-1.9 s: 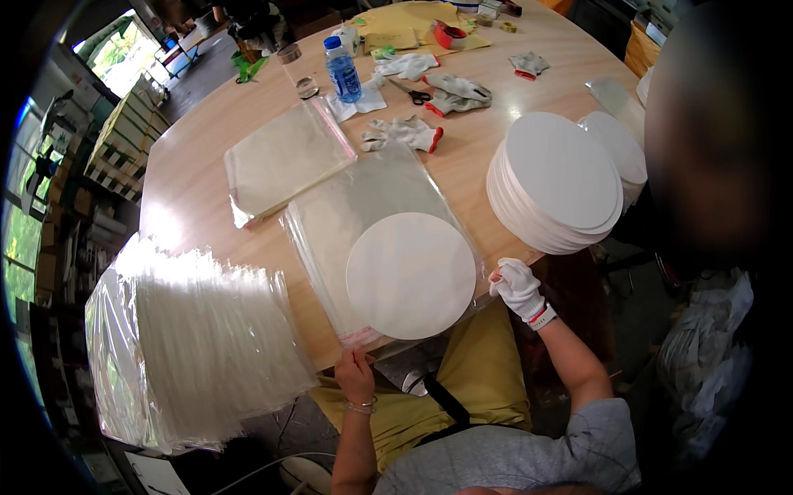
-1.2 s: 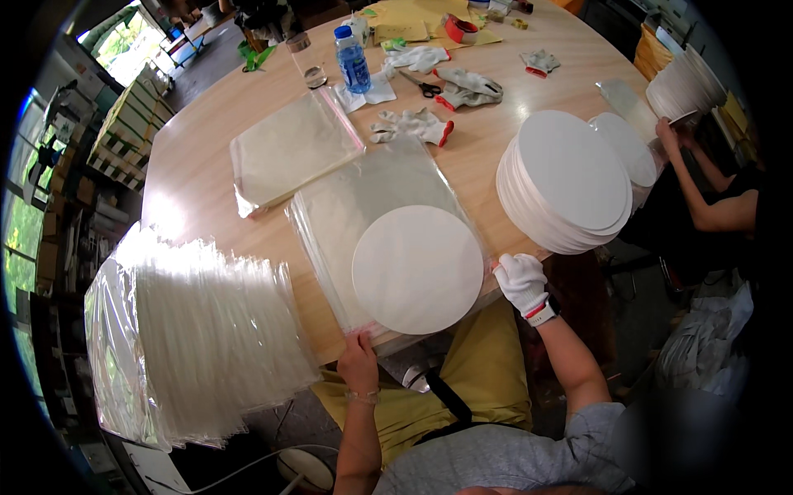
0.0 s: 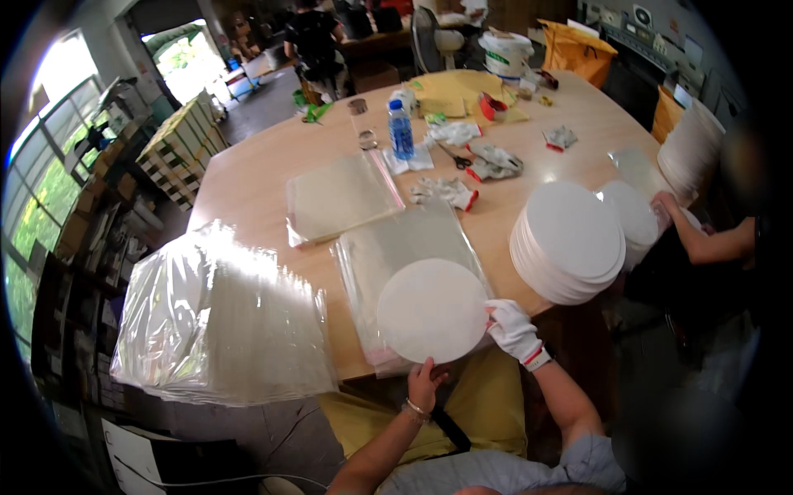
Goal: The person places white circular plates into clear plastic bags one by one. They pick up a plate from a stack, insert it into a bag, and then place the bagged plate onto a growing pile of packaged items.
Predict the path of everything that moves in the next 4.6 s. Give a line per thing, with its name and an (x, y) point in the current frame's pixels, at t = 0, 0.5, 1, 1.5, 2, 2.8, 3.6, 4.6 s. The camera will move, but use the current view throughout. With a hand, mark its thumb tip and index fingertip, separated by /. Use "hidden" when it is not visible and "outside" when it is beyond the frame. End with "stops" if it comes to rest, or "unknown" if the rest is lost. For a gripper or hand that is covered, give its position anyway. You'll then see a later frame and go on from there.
white round plate in clear bag: (432, 311) (420, 296) (171, 312) (173, 300) (164, 308) stops
white round plate: (575, 229) (575, 229) (575, 229) (575, 229) (569, 225) (476, 284) (493, 306) (446, 307)
left hand: (429, 359)/(436, 358) (404, 369)/(401, 373) (144, 362)/(109, 361) (168, 342)/(158, 314) (299, 434)/(292, 402) (421, 315)/(425, 299) (402, 322)/(401, 304) (430, 323)/(432, 317)
right hand: (488, 324)/(490, 313) (481, 308)/(473, 289) (199, 295)/(206, 308) (393, 310)/(381, 305) (586, 276)/(582, 258) (540, 291)/(554, 264) (544, 321)/(537, 307) (483, 341)/(479, 337)

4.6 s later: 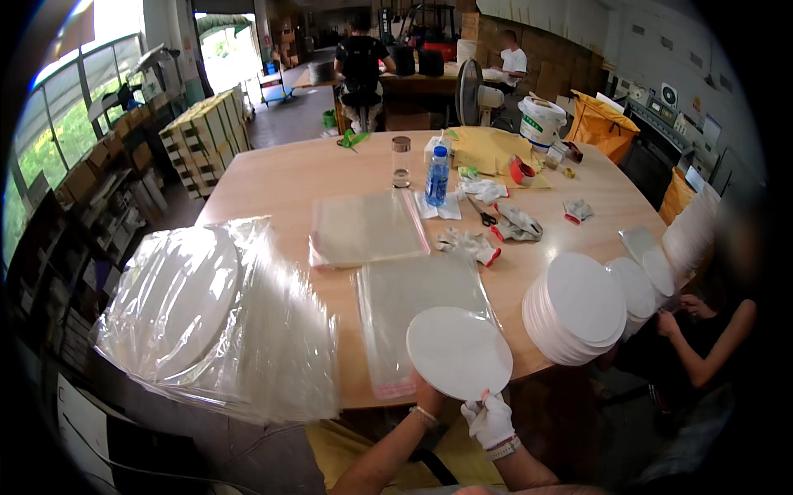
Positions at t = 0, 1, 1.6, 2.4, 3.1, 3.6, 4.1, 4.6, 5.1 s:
white round plate: (460, 353) (431, 335) (431, 335) (431, 335) (437, 342) (435, 355) stops
left hand: (436, 366)/(439, 361) (417, 418)/(416, 409) (391, 427)/(404, 426) (368, 424)/(384, 429) (384, 419)/(388, 413) (368, 406)/(371, 414) (367, 400)/(364, 408) (375, 395)/(367, 400) (392, 425)/(379, 403)
right hand: (488, 389)/(484, 385) (450, 393)/(435, 397) (417, 424)/(417, 418) (541, 424)/(548, 402) (498, 385)/(497, 384) (500, 376)/(500, 376) (500, 371)/(504, 375) (496, 370)/(501, 375) (489, 370)/(496, 373)

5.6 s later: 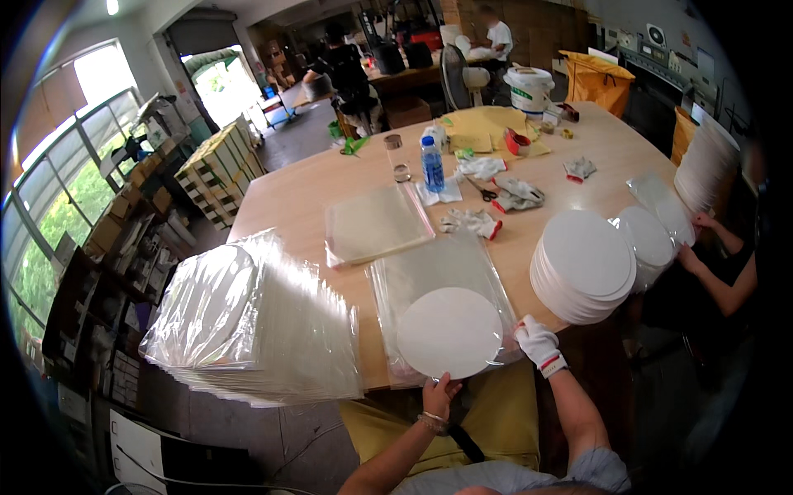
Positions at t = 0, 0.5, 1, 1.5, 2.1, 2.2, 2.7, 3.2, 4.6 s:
white round plate: (449, 333) (444, 316) (202, 304) stops
clear plastic bag: (440, 307) (438, 310) (201, 304) (206, 305) stops
white round plate: (587, 252) (587, 252) (587, 252) (587, 252) (589, 246) (584, 249) (508, 305) (440, 300) (471, 327)
left hand: (447, 372)/(448, 370) (436, 378)/(437, 372) (178, 345)/(144, 341) (212, 335)/(203, 310) (395, 397)/(393, 366) (458, 373)/(459, 352) (464, 328)/(463, 313) (403, 318)/(395, 305) (446, 336)/(447, 327)
right hand: (517, 330)/(522, 329) (497, 341)/(492, 321) (250, 286)/(251, 295) (391, 321)/(376, 314) (597, 288)/(596, 278) (598, 286)/(596, 282) (560, 322)/(574, 296) (493, 305)/(491, 298) (498, 362)/(496, 357)

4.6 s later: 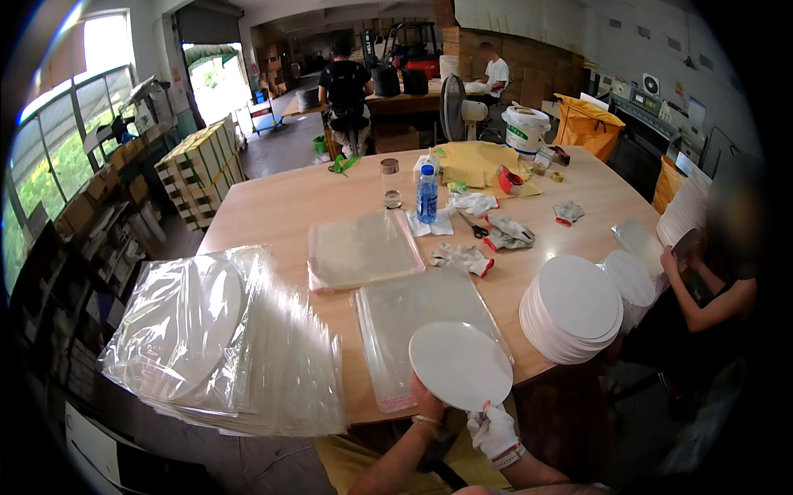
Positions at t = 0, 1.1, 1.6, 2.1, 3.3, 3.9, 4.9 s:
white round plate: (461, 365) (444, 344) (444, 344) (444, 344) (437, 366) stops
left hand: (435, 372)/(435, 364) (403, 422)/(412, 420) (394, 430)/(407, 431) (391, 425)/(409, 432) (385, 415)/(388, 422) (386, 406)/(381, 411) (431, 437)/(420, 420)
right hand: (487, 400)/(485, 395) (487, 403)/(476, 404) (419, 430)/(421, 426) (593, 436)/(596, 429) (514, 380)/(513, 384) (506, 374)/(512, 380) (478, 408)/(480, 384)

